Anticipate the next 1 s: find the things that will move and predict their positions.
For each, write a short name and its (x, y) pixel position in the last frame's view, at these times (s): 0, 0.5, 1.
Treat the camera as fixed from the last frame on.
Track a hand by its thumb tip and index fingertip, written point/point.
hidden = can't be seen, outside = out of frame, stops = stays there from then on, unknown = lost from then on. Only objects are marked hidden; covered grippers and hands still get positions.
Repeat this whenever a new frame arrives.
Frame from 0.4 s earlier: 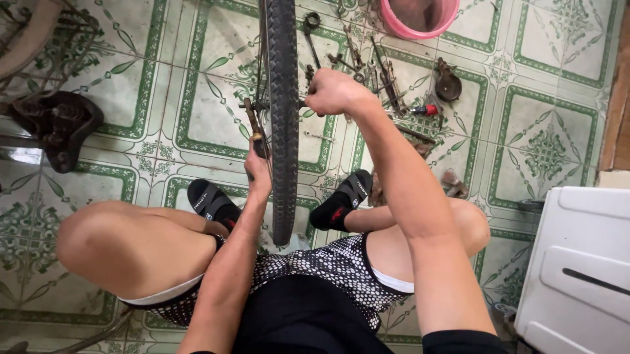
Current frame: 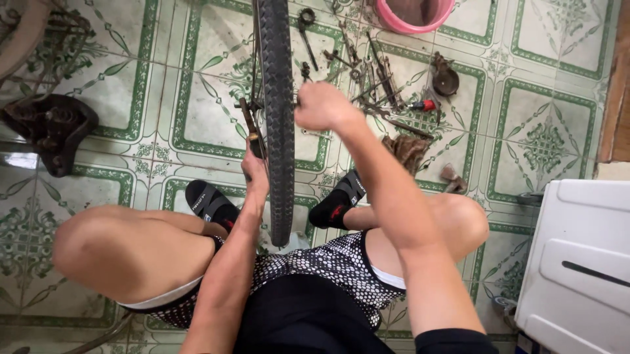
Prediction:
bicycle wheel with black tire: (277, 106) (261, 103) (258, 102)
dark metal wrench: (298, 110) (295, 122) (303, 128)
locking pliers: (252, 130) (241, 114) hidden
right hand: (306, 112)/(312, 114) (294, 133)/(295, 117) (296, 135)/(300, 127)

